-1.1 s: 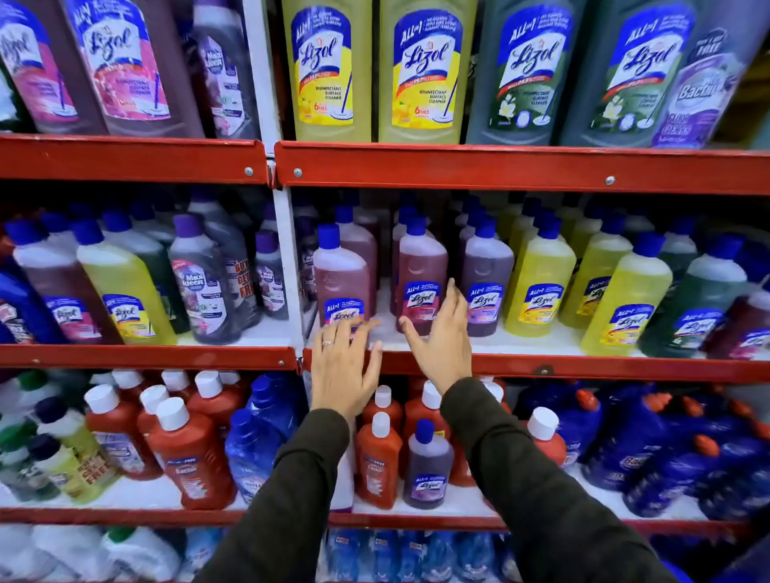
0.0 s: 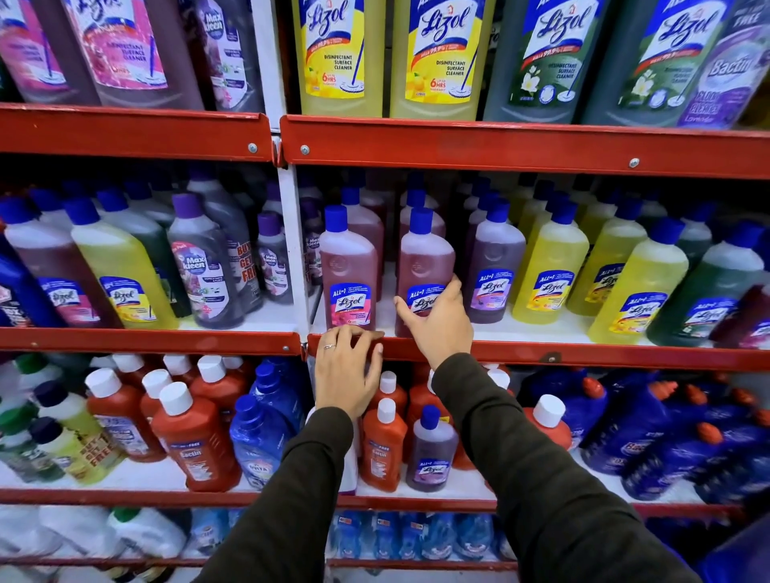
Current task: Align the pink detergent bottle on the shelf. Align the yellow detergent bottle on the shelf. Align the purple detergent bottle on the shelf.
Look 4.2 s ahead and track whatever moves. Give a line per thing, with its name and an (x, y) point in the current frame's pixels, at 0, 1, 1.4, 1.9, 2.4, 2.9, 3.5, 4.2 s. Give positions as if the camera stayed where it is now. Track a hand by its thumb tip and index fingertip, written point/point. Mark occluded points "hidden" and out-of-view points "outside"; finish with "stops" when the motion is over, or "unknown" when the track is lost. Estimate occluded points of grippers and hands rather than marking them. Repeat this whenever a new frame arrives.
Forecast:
purple Lizol detergent bottle: (494, 264) (494, 261) (495, 273) (498, 277) stops
yellow Lizol detergent bottle: (551, 264) (551, 264) (551, 264) (551, 264) (552, 263) (552, 269) (562, 278) (573, 281)
left hand: (375, 346)/(369, 341) (381, 346)/(367, 346) (385, 346)/(368, 345) (393, 351)/(369, 349) (409, 358)/(380, 353) (406, 354)/(380, 352) (406, 345)/(380, 347) (582, 286)/(537, 274)
right hand: (396, 297)/(450, 278) (461, 279)/(517, 269) (465, 293)/(520, 279) (476, 292)/(532, 279) (527, 281)/(584, 276) (527, 282)/(582, 273) (534, 298)/(583, 290) (612, 285)/(580, 285)

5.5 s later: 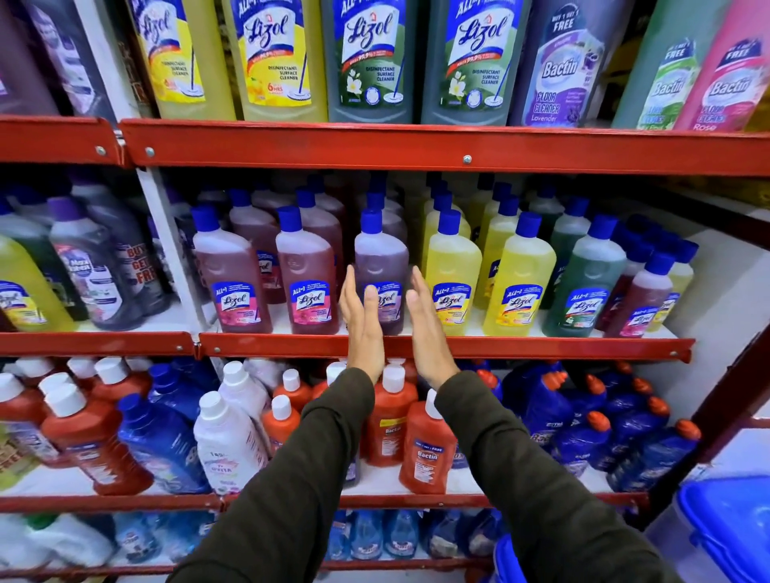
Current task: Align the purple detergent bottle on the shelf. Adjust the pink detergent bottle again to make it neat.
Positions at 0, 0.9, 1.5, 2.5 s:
left hand: (371, 286)/(353, 267) (365, 278)/(360, 265) (284, 282)/(274, 269) (285, 278)/(282, 266)
right hand: (407, 290)/(412, 268) (386, 285)/(406, 270) (328, 279)/(342, 271) (303, 282)/(330, 269)

